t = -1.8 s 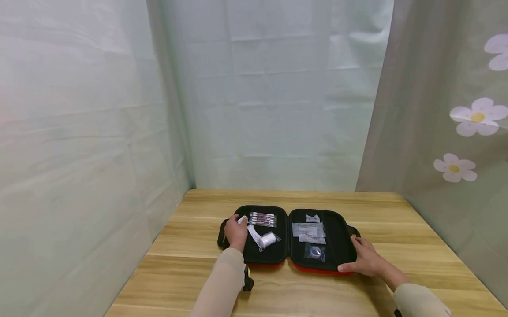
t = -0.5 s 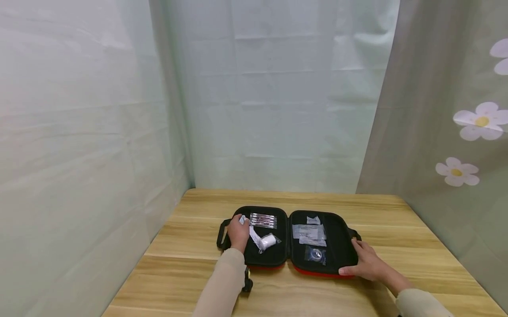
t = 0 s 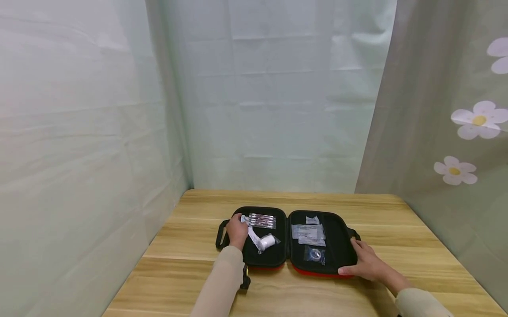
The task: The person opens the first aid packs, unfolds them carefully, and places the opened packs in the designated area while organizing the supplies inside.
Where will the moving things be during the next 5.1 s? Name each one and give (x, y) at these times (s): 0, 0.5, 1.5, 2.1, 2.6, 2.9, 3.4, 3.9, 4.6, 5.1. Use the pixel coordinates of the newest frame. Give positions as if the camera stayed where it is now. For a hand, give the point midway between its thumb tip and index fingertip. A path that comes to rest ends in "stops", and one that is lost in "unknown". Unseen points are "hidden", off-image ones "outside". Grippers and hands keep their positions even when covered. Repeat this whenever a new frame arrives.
flat white wrapped bandage strip: (254, 237) (254, 237) (254, 237) (254, 237) (253, 237) (251, 236) (244, 228) (238, 219) (235, 227) (237, 229)
left hand: (233, 219) (234, 217) (236, 213) (241, 219) (239, 229) (235, 228) (226, 221) (217, 216) (211, 225) (214, 228)

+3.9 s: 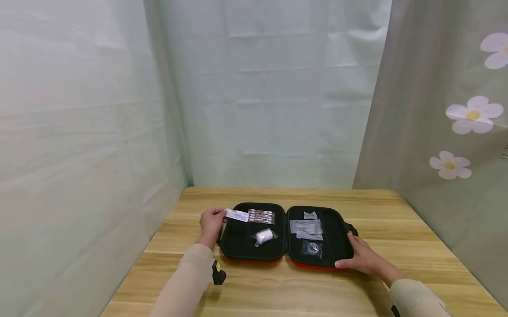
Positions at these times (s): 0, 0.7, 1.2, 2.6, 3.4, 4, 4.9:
flat white wrapped bandage strip: (237, 215) (234, 223) (237, 225) (243, 228) (253, 228) (256, 228) (260, 229)
left hand: (216, 212) (211, 221) (214, 224) (224, 222) (232, 226) (235, 227) (237, 225)

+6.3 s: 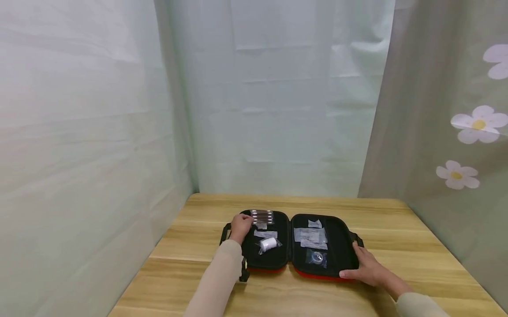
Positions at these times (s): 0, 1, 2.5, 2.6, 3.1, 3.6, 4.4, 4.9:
clear pack of cotton swabs: (262, 217) (246, 217) (235, 238) (236, 238) (236, 238) (238, 239) (245, 241) (249, 241)
left hand: (244, 220) (225, 216) (213, 234) (214, 234) (215, 234) (218, 235) (227, 237) (230, 239)

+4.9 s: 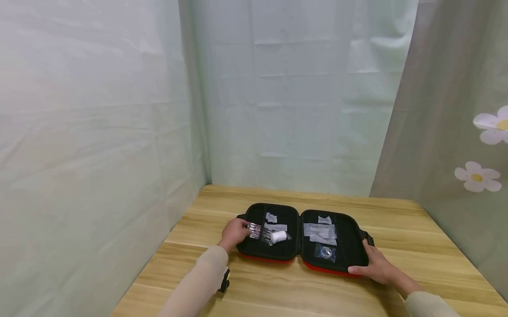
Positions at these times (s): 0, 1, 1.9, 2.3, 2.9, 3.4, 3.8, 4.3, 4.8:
clear pack of cotton swabs: (260, 232) (263, 237) (267, 237) (269, 237) (280, 243) stops
wrapped white gauze roll: (279, 237) (279, 237) (279, 237) (279, 237) (279, 237) (279, 237) (282, 241) (281, 241) (273, 225)
left hand: (241, 230) (246, 234) (249, 237) (252, 235) (249, 229) (262, 227) (269, 236) (271, 247) (262, 226)

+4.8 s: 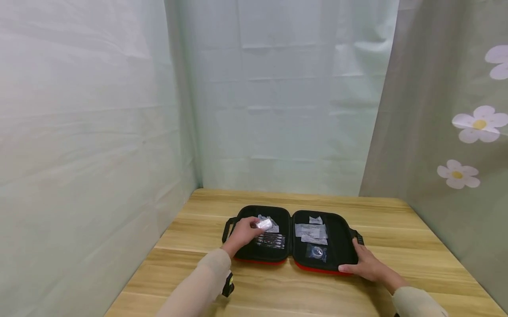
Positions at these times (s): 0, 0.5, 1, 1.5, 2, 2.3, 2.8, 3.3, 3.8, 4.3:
wrapped white gauze roll: (264, 225) (251, 218) (242, 222) (238, 228) (238, 234) (238, 235) (239, 237) (242, 240) (245, 244) (248, 247)
left hand: (254, 228) (241, 220) (228, 224) (224, 227) (224, 232) (224, 234) (225, 236) (229, 239) (231, 243) (236, 248)

